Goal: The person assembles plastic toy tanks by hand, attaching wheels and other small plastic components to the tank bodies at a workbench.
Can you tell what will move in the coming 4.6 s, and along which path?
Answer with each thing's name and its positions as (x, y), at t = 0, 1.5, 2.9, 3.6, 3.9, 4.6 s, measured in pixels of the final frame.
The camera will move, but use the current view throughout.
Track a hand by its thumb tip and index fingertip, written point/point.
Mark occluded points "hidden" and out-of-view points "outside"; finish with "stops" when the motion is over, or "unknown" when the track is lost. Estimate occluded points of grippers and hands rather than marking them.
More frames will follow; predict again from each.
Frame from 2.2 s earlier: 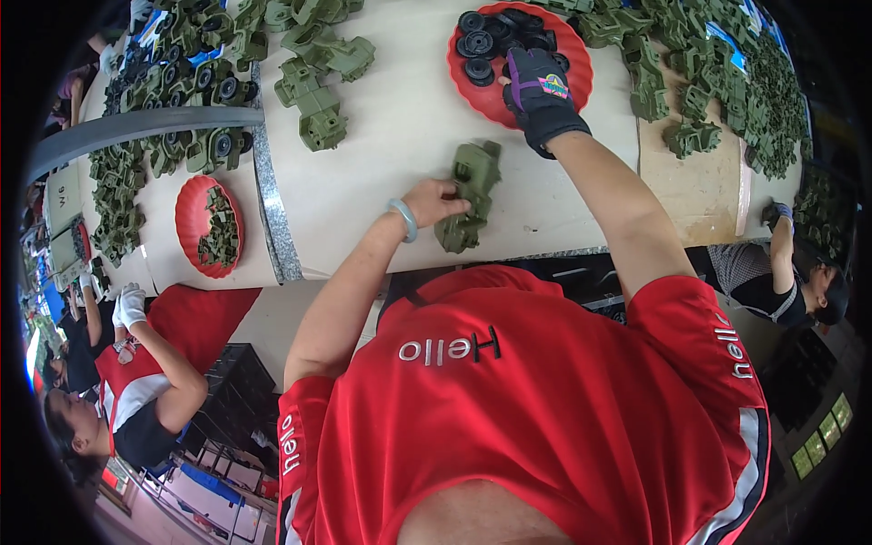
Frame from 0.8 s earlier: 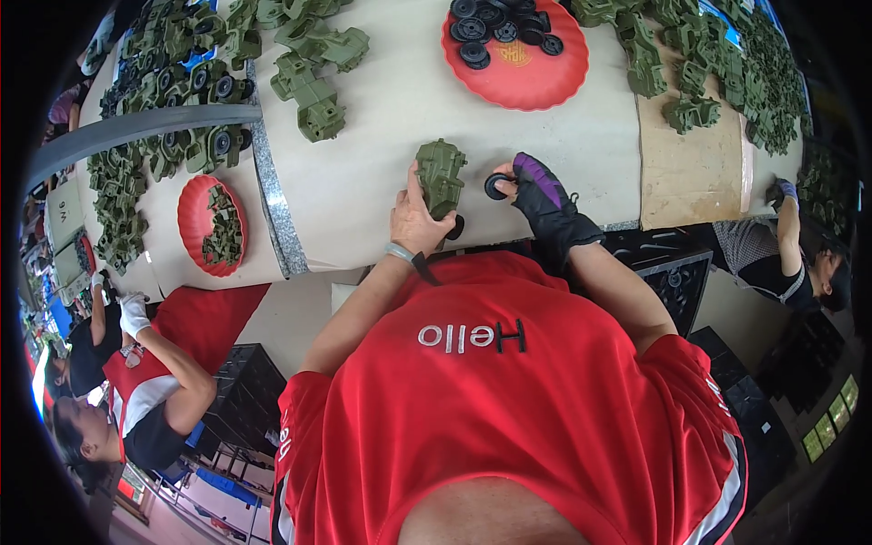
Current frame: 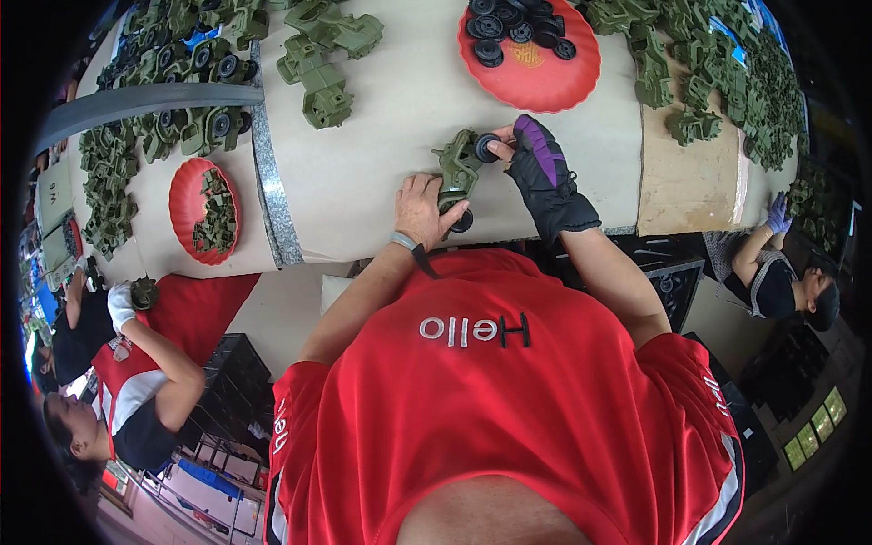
green toy vehicle body: (456, 170) (448, 174) (445, 182) (442, 185) (442, 188) (492, 141)
left hand: (463, 204)/(440, 180) (450, 209)/(429, 187) (463, 201)/(434, 182) (463, 209)/(434, 183) (459, 204)/(434, 188) (430, 171)/(422, 117)
right hand: (491, 145)/(496, 136) (511, 156)/(501, 133) (436, 148)/(419, 129) (430, 141)/(430, 127) (424, 149)/(422, 136) (511, 71)/(523, 57)

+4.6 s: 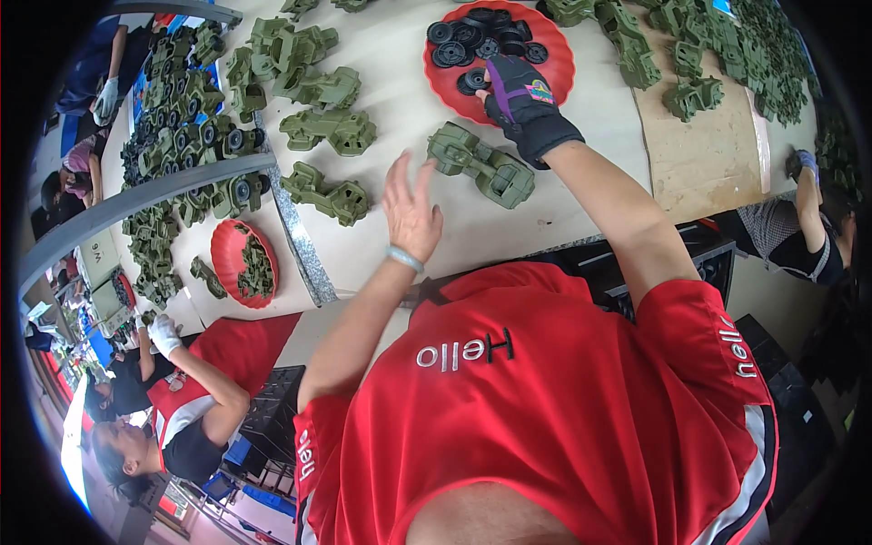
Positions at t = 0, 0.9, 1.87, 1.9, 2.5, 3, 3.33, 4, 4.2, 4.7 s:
green toy vehicle body: (481, 165) (479, 183) (467, 208) (467, 206) (470, 204) (493, 204) (504, 208) stops
black toy wheel: hidden (521, 172) hidden hidden hidden (486, 179) (493, 181) hidden hidden hidden
black toy wheel: (473, 82) (473, 82) (473, 82) (473, 82) (473, 82) (473, 82) (471, 80) (538, 191) (534, 191) hidden
left hand: (430, 205)/(408, 158) (463, 208)/(462, 174) (467, 215)/(464, 182) (468, 216)/(464, 183) (473, 218)/(470, 183) (501, 250)/(477, 218) (466, 211)/(497, 173) (485, 219)/(483, 190) stops
right hand: (483, 91)/(490, 73) (527, 190)/(522, 155) (473, 178)/(463, 162) (473, 178)/(462, 161) (478, 175)/(474, 163) (481, 89)/(472, 70) (484, 85)/(478, 73) (543, 188)/(541, 182) (536, 189)/(538, 182) (506, 180)/(505, 165)

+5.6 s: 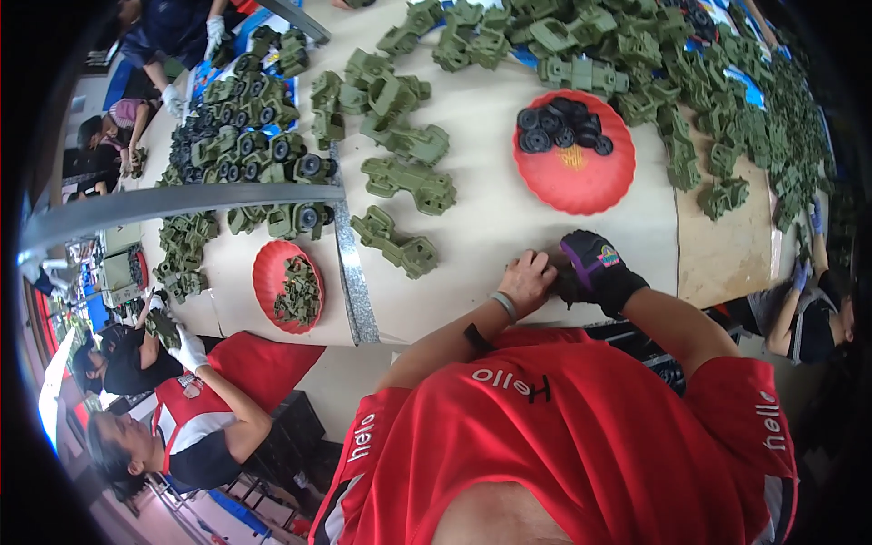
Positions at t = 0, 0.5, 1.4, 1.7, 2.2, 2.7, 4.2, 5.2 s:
green toy vehicle body: (559, 277) (305, 93) hidden hidden hidden hidden hidden hidden
green toy vehicle body: (680, 153) (680, 153) (667, 199) (589, 246) (560, 254) (557, 256) (538, 288) (517, 256)
black toy wheel: hidden hidden hidden hidden (589, 153) (591, 272) hidden (504, 234)
black toy wheel: hidden hidden hidden hidden hidden (598, 170) (598, 170) (607, 207)
left hand: (547, 290)/(549, 273) (310, 110)/(321, 105) (581, 277)/(579, 255) (590, 281)/(578, 227) (554, 289)/(545, 239) (539, 286)/(542, 238) (532, 306)/(534, 270) (538, 254)/(501, 248)
right hand: (561, 277)/(564, 256) (646, 244)/(645, 231) (664, 228)/(677, 217) (639, 240)/(643, 229) (607, 160)/(604, 135) (592, 269)/(591, 261) (547, 268)/(543, 251) (590, 174)/(593, 157)

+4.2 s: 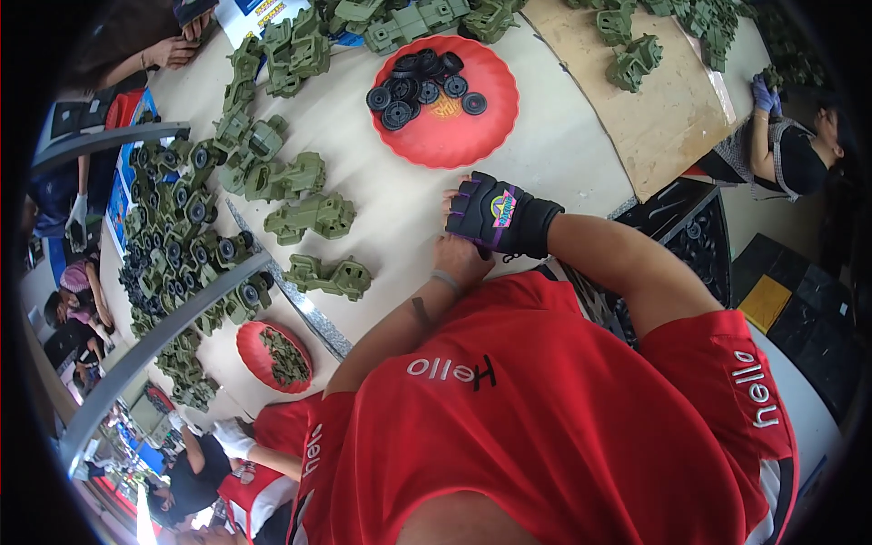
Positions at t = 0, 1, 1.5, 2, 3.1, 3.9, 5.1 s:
green toy vehicle body: (480, 245) (448, 229) (465, 226) (478, 231) (471, 257) (477, 245) (462, 222)
black toy wheel: (473, 104) (499, 136) (513, 155) (501, 211) hidden (491, 213) hidden
left hand: (486, 263)/(471, 227) (460, 215)/(428, 224) (432, 242)/(452, 196) (462, 247)/(459, 213) (467, 261)/(463, 234) (475, 257)/(461, 229) (475, 252)/(447, 226)
right hand: (472, 226)/(459, 212) (471, 110)/(465, 92) (501, 157)/(505, 141) (506, 222)/(493, 204) (475, 243)/(471, 224) (440, 170)/(423, 152) (480, 204)/(478, 194)

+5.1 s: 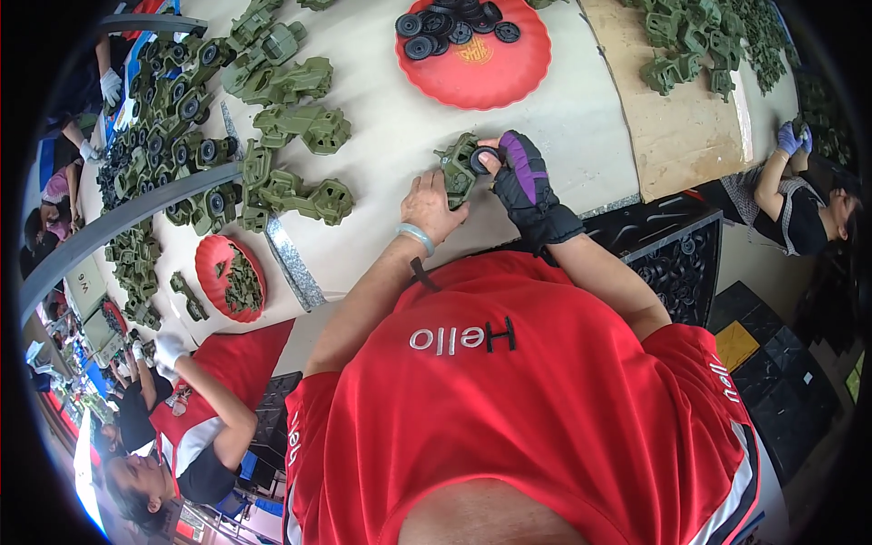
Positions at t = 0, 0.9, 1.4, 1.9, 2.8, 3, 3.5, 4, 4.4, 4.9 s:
green toy vehicle body: (459, 168) (453, 198) (456, 200) (449, 175) (461, 183) (461, 187) (463, 189) (461, 187) (305, 95) hidden
black toy wheel: (484, 159) hidden hidden (419, 150) (423, 161) (424, 168) hidden hidden hidden hidden
left hand: (463, 207)/(440, 174) (463, 220)/(442, 184) (471, 217)/(449, 185) (462, 176)/(456, 177) (441, 200)/(441, 159) (442, 209)/(440, 165) (452, 208)/(449, 170) (457, 206)/(454, 170) (322, 140)/(284, 133) (329, 120)/(310, 101)
right hand: (482, 155)/(482, 145) (442, 171)/(436, 155) (445, 157)/(446, 144) (429, 54)/(421, 44) (500, 196)/(479, 165) (498, 200)/(482, 165) (467, 182)/(458, 165) (470, 180)/(458, 162) (518, 64)/(511, 49) (573, 154)/(572, 142)

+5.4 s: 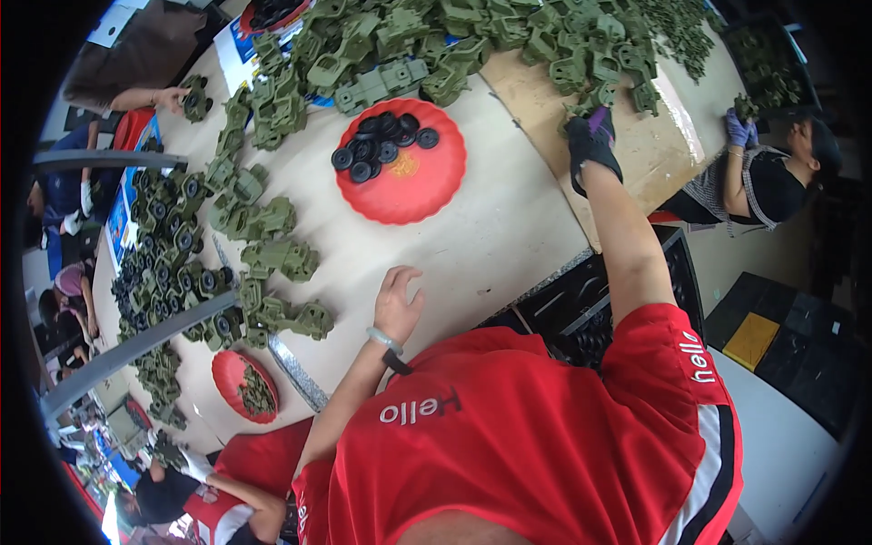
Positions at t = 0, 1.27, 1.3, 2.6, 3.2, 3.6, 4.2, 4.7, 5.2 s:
green toy vehicle body: (586, 109) (426, 289) (424, 290) (413, 299) (417, 291) (413, 291) (396, 293) (419, 298) (419, 299)
black toy wheel: (428, 138) (466, 222) (469, 232) hidden hidden hidden (377, 275) hidden hidden
black toy wheel: hidden hidden hidden hidden hidden hidden (418, 138) (449, 283) (432, 285)
left hand: (421, 292)/(418, 272) (433, 298)/(420, 261) (429, 298)/(417, 263) (433, 309)/(413, 278) (435, 313)/(410, 267) (433, 310)/(394, 270) (387, 312)/(352, 283) (401, 317)/(392, 295) (407, 318)/(396, 297)
right hand: (551, 169)/(565, 150) (468, 217)/(461, 210) (470, 226)/(464, 219) (404, 290)/(395, 280) (412, 263)/(415, 244) (399, 258)/(397, 241) (419, 137)/(415, 123) (448, 280)/(447, 273) (431, 284)/(433, 274)

